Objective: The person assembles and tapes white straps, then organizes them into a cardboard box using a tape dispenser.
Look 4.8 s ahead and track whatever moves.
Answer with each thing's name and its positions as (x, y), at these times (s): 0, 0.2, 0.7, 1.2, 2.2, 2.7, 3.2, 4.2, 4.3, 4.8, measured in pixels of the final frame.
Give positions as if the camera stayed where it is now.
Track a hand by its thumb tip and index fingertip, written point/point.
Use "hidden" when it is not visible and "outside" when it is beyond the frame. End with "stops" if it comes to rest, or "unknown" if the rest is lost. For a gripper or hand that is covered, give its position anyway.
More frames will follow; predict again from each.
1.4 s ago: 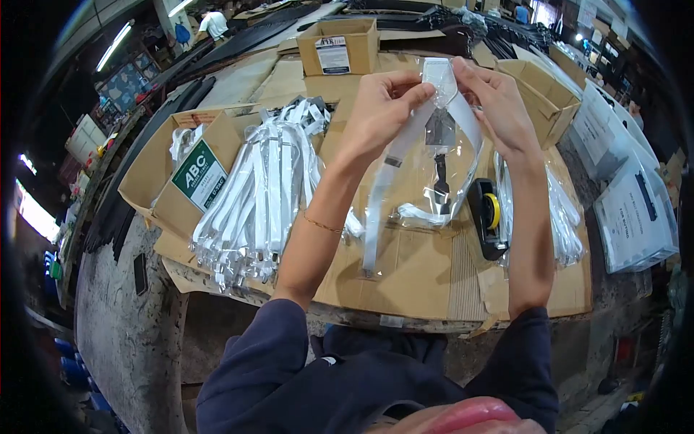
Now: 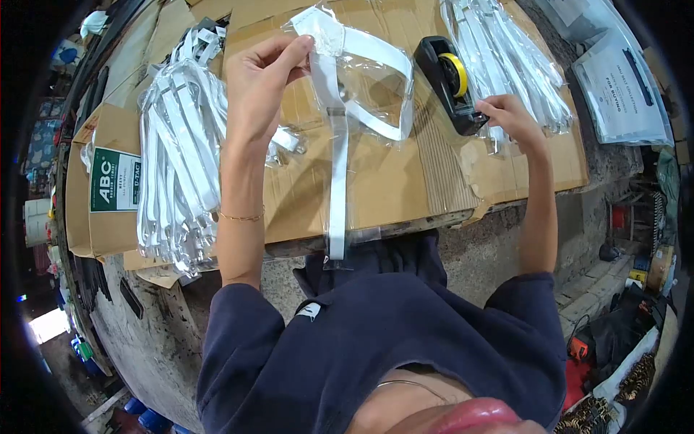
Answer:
white suspenders in clear plastic wrap: (327, 49) (318, 48) (271, 53) (241, 51) (269, 46) (272, 45) (276, 47) (315, 51) (319, 53) (322, 75)
left hand: (306, 43)/(314, 44) (297, 43)/(303, 47) (228, 16)/(233, 11) (184, 19)/(189, 13) (272, 62)/(278, 60) (275, 60)/(283, 62) (283, 65)/(287, 65) (300, 58)/(306, 55) (306, 55)/(309, 55) (303, 72)/(309, 65)
right hand: (479, 106)/(479, 108) (476, 103)/(476, 112) (486, 124)/(487, 113) (482, 143)/(478, 116) (290, 44)/(301, 33) (299, 41)/(303, 31) (296, 49)/(296, 37) (312, 35)/(313, 35) (319, 33)/(316, 37) (334, 27)/(335, 52)

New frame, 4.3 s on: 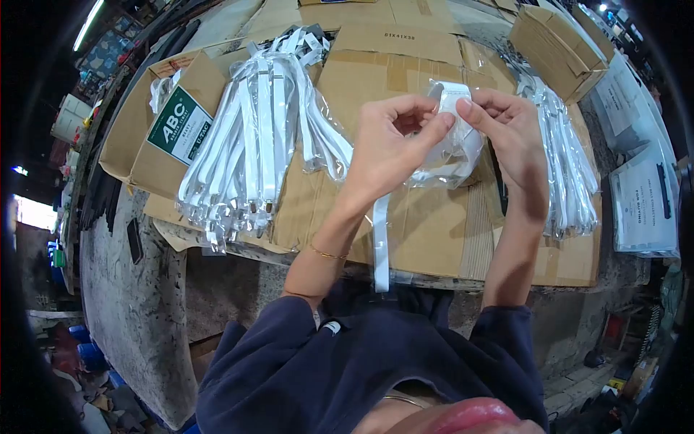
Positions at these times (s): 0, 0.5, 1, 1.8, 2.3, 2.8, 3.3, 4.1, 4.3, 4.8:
white suspenders in clear plastic wrap: (453, 119) (456, 139) (463, 139) (479, 141) (499, 101) (518, 41) outside (466, 26) (466, 31) (484, 43)
left hand: (447, 117)/(443, 117) (446, 131)/(447, 126) (454, 128)/(452, 133) (476, 136)/(464, 121) outside outside unknown
right hand: (461, 107)/(452, 106) (481, 112)/(469, 126) (469, 121)/(467, 114) (453, 56)/(455, 21) outside unknown

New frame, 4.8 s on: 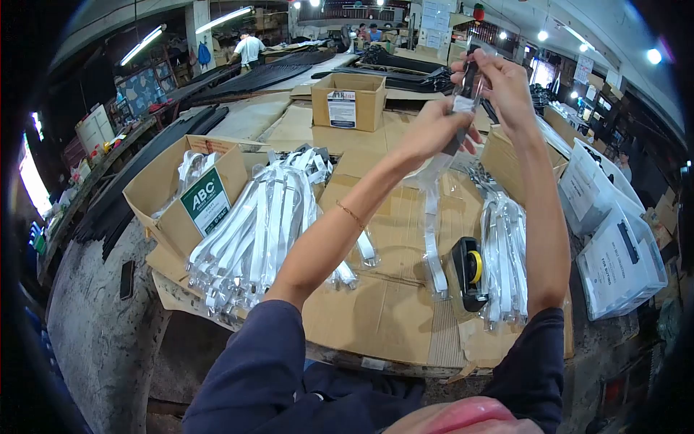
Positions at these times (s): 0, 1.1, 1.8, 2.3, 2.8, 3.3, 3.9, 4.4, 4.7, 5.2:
white suspenders in clear plastic wrap: (430, 176) (422, 193) (428, 206) (423, 195) (419, 200) (420, 200) (430, 199) (430, 198) (421, 200) (425, 205)
left hand: (470, 116)/(475, 125) (453, 128)/(462, 135) (451, 192)/(451, 192) (452, 136)/(463, 139) (451, 141)/(460, 140) (458, 140)/(462, 149) (463, 156)/(467, 160) (461, 132)/(467, 147) (451, 135)/(458, 146) (448, 175)/(456, 177)
right hand: (478, 51)/(460, 57) (472, 72)/(458, 71) (481, 67)/(471, 68) (460, 86)/(456, 81) (461, 88)/(449, 90) (466, 86)/(450, 90) (474, 72)/(460, 80) (464, 73)/(454, 76) (465, 78)/(453, 81) (472, 71)/(465, 67)

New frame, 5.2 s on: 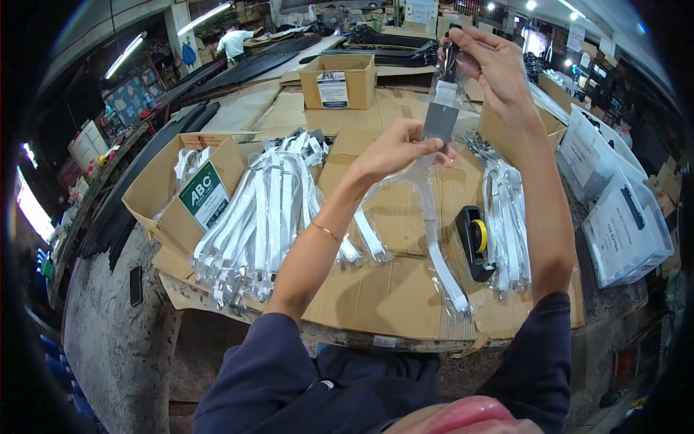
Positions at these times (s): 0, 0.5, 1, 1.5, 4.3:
white suspenders in clear plastic wrap: (421, 174) (420, 163) (414, 163) (417, 165) (556, 180)
left hand: (442, 141)/(450, 143) (442, 113)/(452, 113) (426, 84)/(443, 93) (434, 101)/(448, 115) (551, 88)/(548, 93)
right hand: (455, 34)/(448, 32) (457, 35)/(449, 33) (448, 34)/(441, 33) (447, 24)/(441, 24) (553, 293)/(548, 281)

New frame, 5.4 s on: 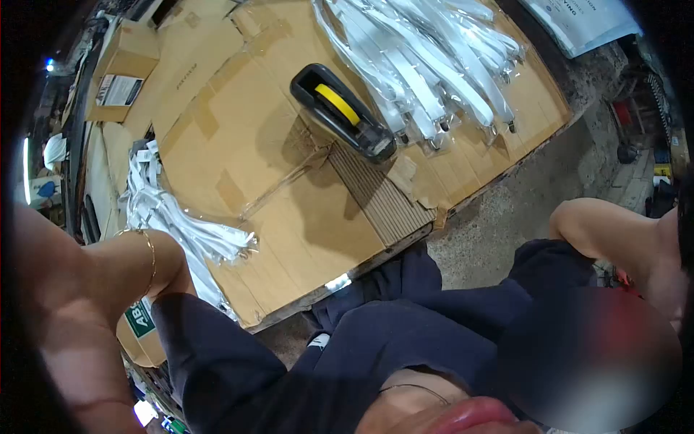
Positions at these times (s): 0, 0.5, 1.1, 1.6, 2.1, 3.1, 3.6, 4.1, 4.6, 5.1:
white suspenders in clear plastic wrap: hidden hidden hidden hidden (149, 212) (58, 266) (129, 238) (224, 210) (232, 303) (232, 303)

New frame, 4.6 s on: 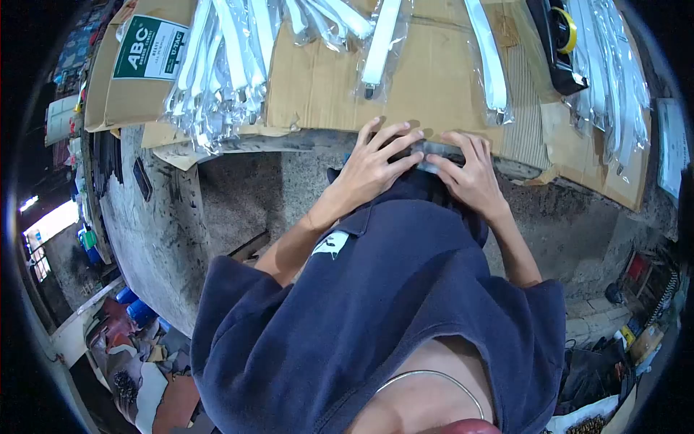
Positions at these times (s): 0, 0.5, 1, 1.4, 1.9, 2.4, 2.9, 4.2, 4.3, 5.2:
white suspenders in clear plastic wrap: (388, 22) (388, 22) (388, 22) (388, 22) (388, 22) (388, 22) (388, 22) (388, 22) (388, 22) outside
small clear plastic bag: (432, 158) (432, 158) (432, 158) (427, 159) (427, 154) (434, 153) (431, 151) (419, 33) (413, 13) outside
left hand: (405, 167)/(420, 157) (409, 150)/(410, 144) (412, 133)/(413, 132) (405, 166)/(407, 160) (412, 163)/(417, 149) (418, 152)/(421, 146) (423, 146)/(419, 143) (417, 42)/(420, 51) (415, 33)/(419, 43) outside
right hand: (442, 169)/(434, 159) (438, 178)/(444, 155) (434, 168)/(440, 155) (453, 172)/(458, 162) (447, 159)/(449, 151) (450, 161)/(453, 152) (452, 165)/(445, 151) outside/(392, 2) outside outside

